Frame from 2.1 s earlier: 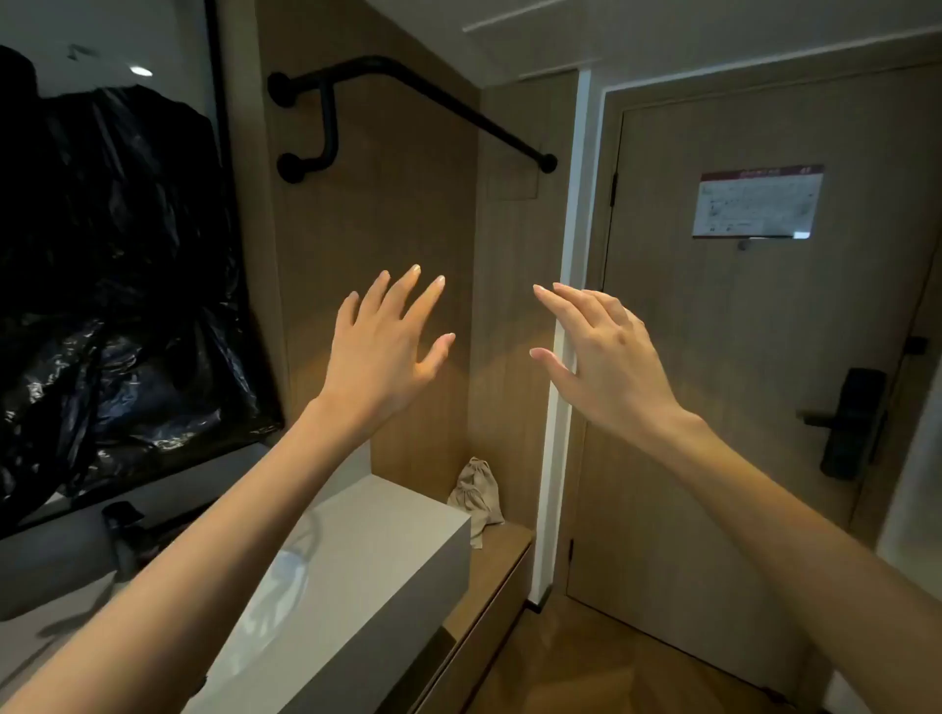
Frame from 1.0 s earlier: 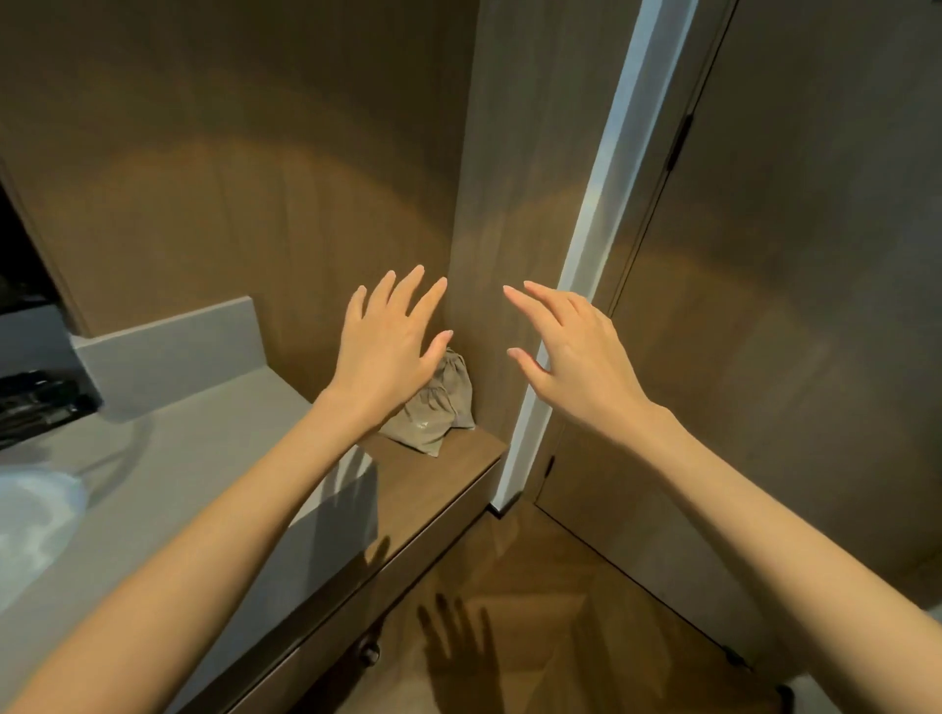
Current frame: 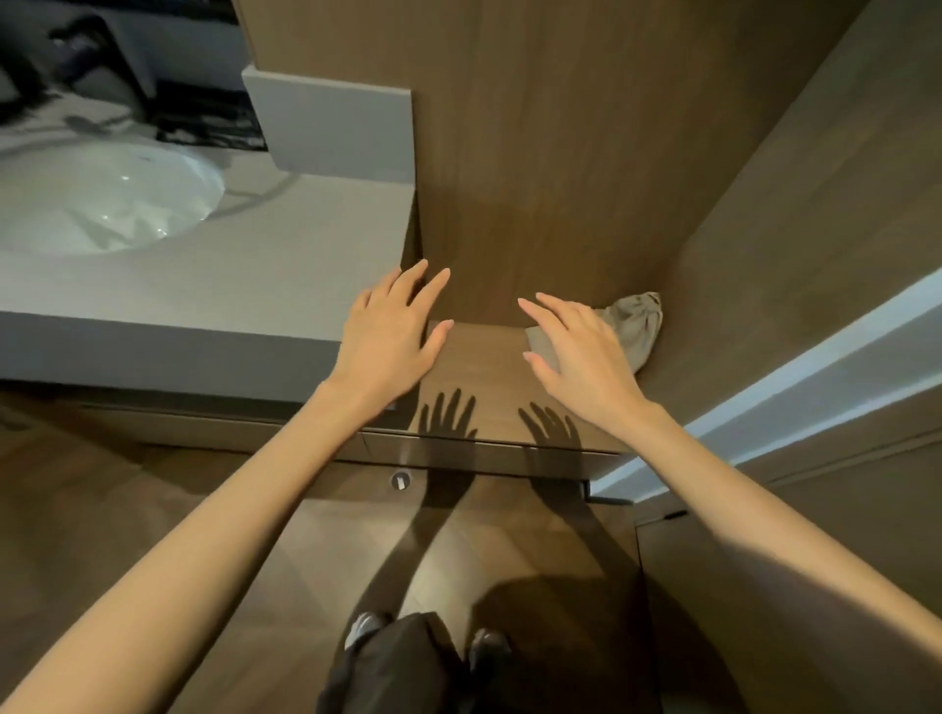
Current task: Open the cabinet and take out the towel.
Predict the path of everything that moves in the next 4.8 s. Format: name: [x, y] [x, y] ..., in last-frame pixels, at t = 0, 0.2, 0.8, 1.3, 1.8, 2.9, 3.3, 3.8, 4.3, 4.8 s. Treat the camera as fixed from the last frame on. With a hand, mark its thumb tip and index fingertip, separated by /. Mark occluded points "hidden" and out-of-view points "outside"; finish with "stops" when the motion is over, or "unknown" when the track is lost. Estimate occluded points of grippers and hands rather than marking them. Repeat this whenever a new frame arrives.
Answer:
wooden flap cabinet door: [486, 458] [486, 458] [486, 458] [486, 458] [483, 452] [480, 508] [478, 505] [473, 512] stops
white hand towel: hidden hidden hidden hidden hidden [453, 443] [453, 443] [453, 443] [451, 437] [451, 470]
left hand: [448, 319]/[440, 267] [453, 381]/[445, 335] [452, 451]/[451, 425] [452, 445]/[451, 424] [445, 464]/[446, 441] [430, 551]/[441, 524] [421, 566]/[432, 523] [441, 500]/[440, 480] [442, 501]/[440, 480] [450, 479]/[450, 456]
right hand: [527, 349]/[524, 299] [518, 385]/[516, 340] [490, 455]/[490, 433] [480, 469]/[477, 454] [484, 458]/[488, 442] [476, 564]/[459, 531] [471, 556]/[454, 524] [471, 480]/[469, 463] [469, 448]/[466, 445] [465, 484]/[462, 481]

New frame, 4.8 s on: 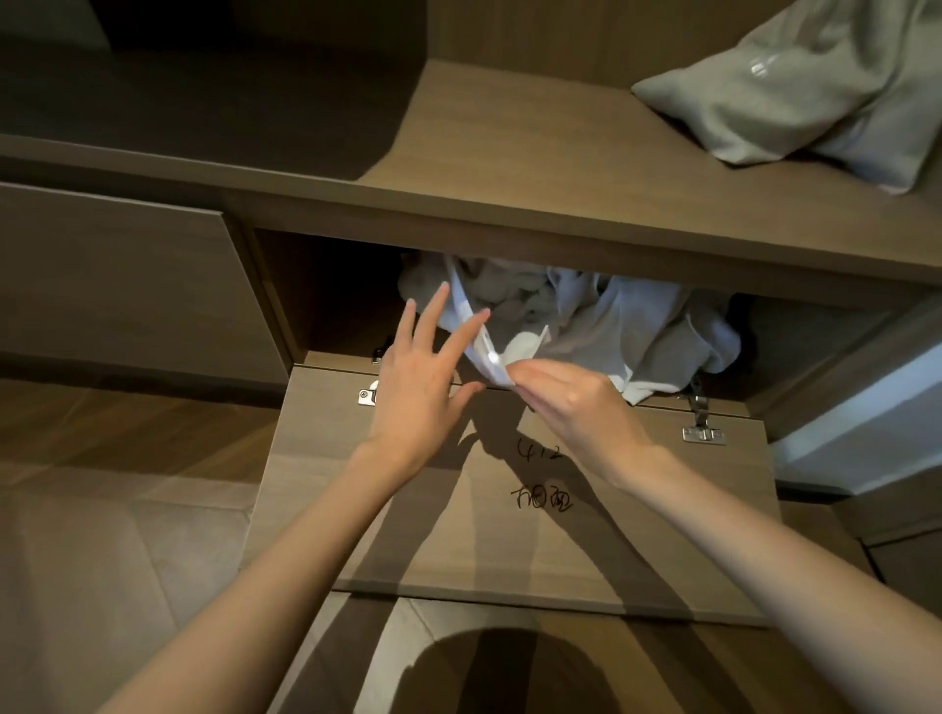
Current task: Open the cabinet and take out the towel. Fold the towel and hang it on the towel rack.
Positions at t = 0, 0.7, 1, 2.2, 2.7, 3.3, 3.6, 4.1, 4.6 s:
white hand towel: [486, 327] [417, 401] [410, 399] [348, 493] [363, 471] hidden hidden hidden hidden
left hand: [475, 384]/[478, 313] [390, 507]/[389, 429] [497, 445]/[478, 360] [417, 407]/[384, 342] [392, 401]/[385, 345] unknown
right hand: [520, 384]/[512, 374] [531, 373]/[501, 329] [532, 358]/[486, 328] [496, 359]/[466, 326] [501, 374]/[474, 340] outside unknown

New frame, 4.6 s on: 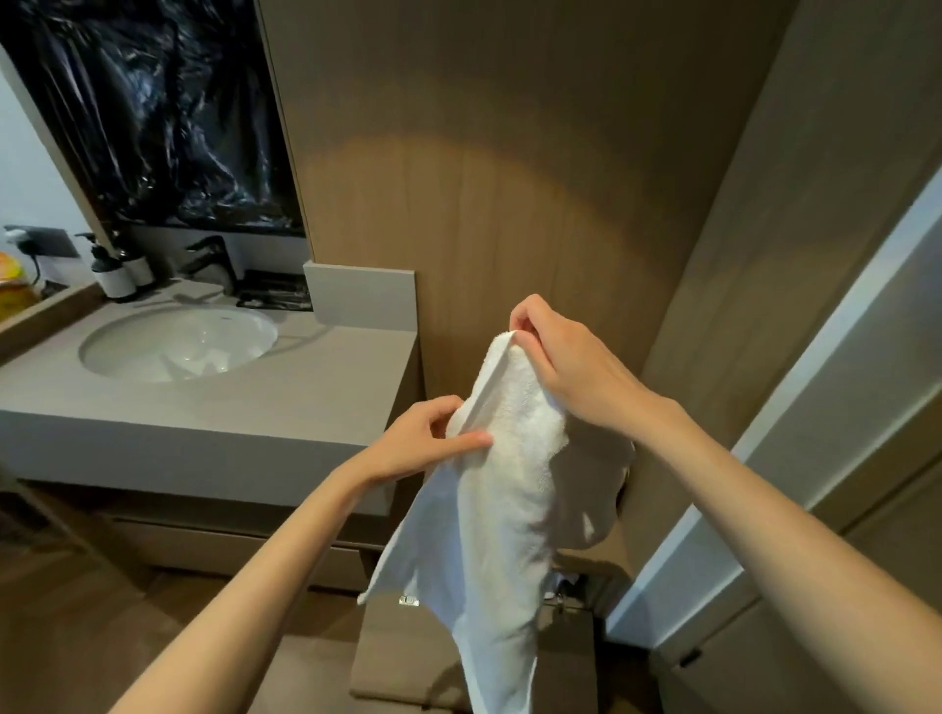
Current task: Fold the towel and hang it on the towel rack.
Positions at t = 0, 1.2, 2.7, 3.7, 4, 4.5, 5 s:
white hand towel: [497, 501] [207, 472] [297, 385] [262, 374] [223, 348] [215, 351] [218, 358]
left hand: [496, 437]/[488, 423] [204, 344]/[208, 363] [291, 319]/[300, 310] [259, 339]/[268, 330] [239, 299]/[242, 298] [241, 308]/[251, 303] [236, 322]/[254, 294]
right hand: [513, 329]/[515, 338] [328, 361]/[339, 373] [350, 347]/[358, 339] [324, 327]/[329, 332] [275, 297]/[275, 297] [249, 299]/[253, 303] [252, 307]/[267, 306]

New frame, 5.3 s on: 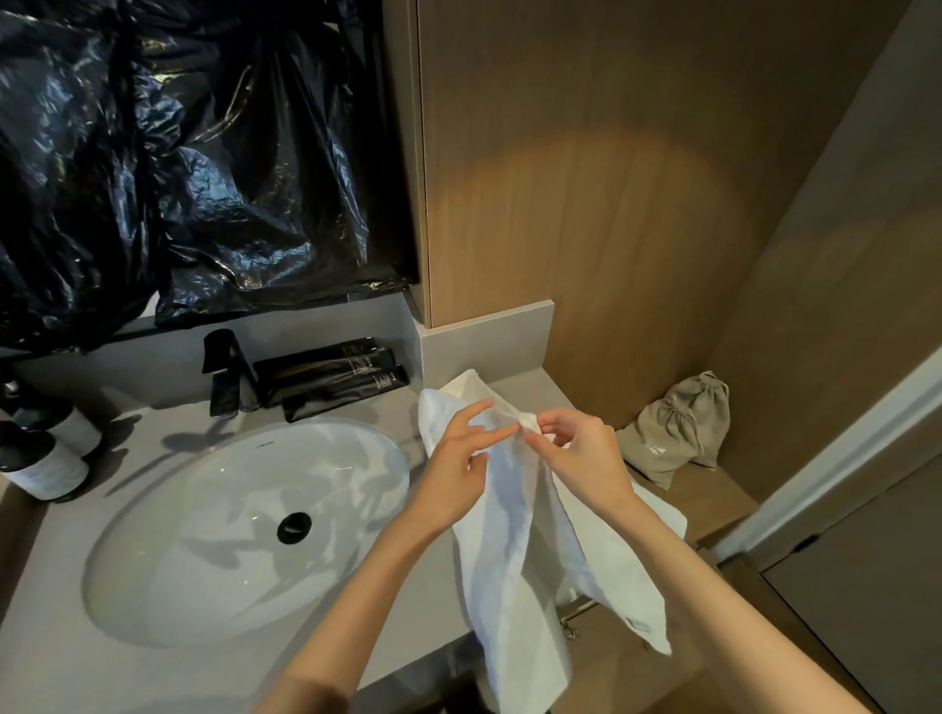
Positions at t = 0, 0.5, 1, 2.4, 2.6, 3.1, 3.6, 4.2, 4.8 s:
white hand towel: [530, 530] [609, 537] [771, 604] [526, 510] [520, 503] [506, 492] stops
left hand: [475, 452]/[521, 423] [503, 461]/[496, 454] [609, 571]/[564, 548] [389, 392]/[383, 400] [387, 388]/[381, 394] [386, 400]/[382, 394] [458, 420]/[454, 403] [436, 437]/[419, 412] [481, 465]/[468, 441]
right hand: [525, 427]/[526, 424] [690, 398]/[685, 387] outside [631, 364]/[622, 357] [607, 353]/[602, 347] [563, 357]/[557, 358] [504, 398]/[492, 376] [524, 405]/[514, 386] [493, 455]/[479, 434]

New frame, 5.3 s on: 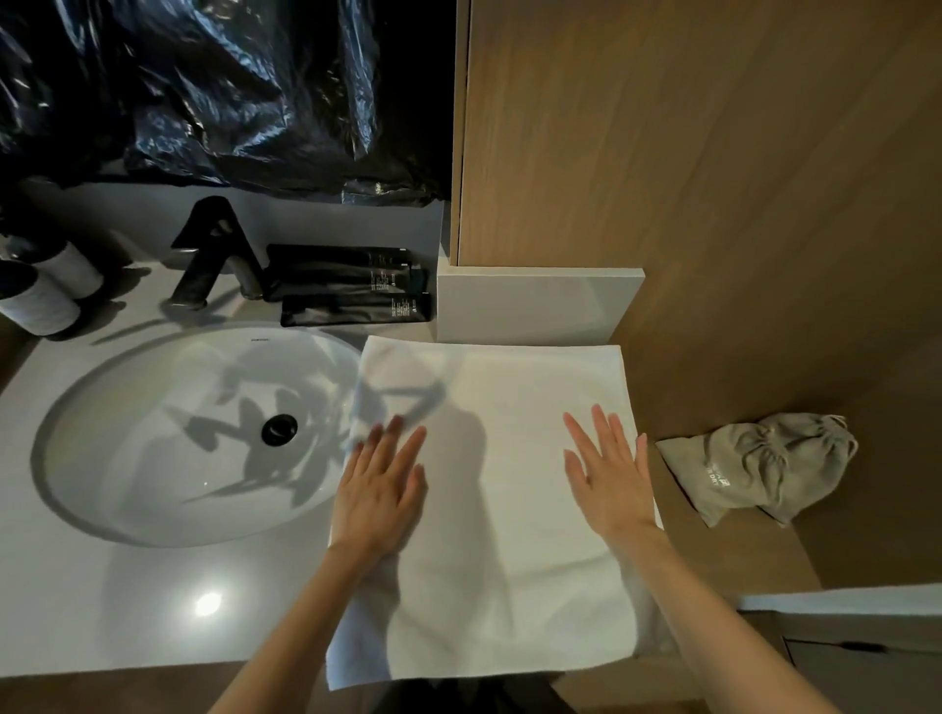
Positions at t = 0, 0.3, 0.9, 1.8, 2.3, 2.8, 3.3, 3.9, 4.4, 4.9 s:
white hand towel: [493, 504] [493, 504] [493, 504] [493, 504] [493, 504] [500, 500] [485, 528] [480, 542] [479, 532] [478, 530]
left hand: [415, 465]/[416, 427] [433, 512]/[433, 468] [420, 545]/[428, 502] [419, 543]/[425, 495] [403, 620]/[415, 557] [395, 532]/[416, 502] [406, 601]/[418, 579] [452, 570]/[465, 521] [348, 560]/[345, 518] [351, 466]/[327, 428]
right hand: [574, 450]/[571, 414] [485, 492]/[483, 449] [609, 554]/[622, 512] [665, 651]/[679, 618] [526, 624]/[521, 561] [494, 588]/[477, 563] [522, 614]/[508, 591] [522, 576]/[503, 529] [558, 581]/[560, 531] [612, 500]/[618, 469]

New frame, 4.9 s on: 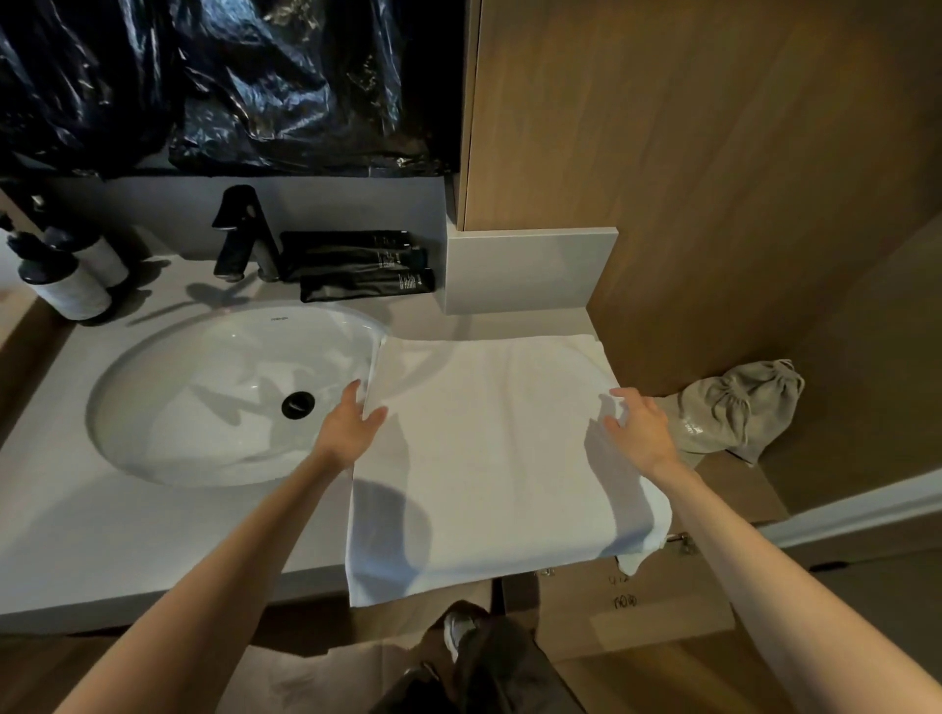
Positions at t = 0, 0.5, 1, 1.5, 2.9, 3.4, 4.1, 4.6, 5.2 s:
white hand towel: [497, 456] [496, 459] [499, 455] [488, 478] [498, 412] [501, 446] [499, 426] [495, 434] [499, 442]
left hand: [384, 407]/[357, 381] [377, 406]/[361, 391] [378, 439]/[386, 384] [352, 419]/[352, 386] [391, 411]/[354, 403] [368, 430]/[368, 430] [375, 356]/[371, 360] [380, 378]/[370, 392] [371, 416]/[365, 424]
right hand: [608, 416]/[610, 394] [600, 410]/[616, 374] [599, 413]/[595, 372] [628, 407]/[631, 381] [608, 425]/[627, 429] [638, 434]/[638, 434] [628, 377]/[626, 386] [615, 391]/[624, 395] [621, 401]/[626, 398]

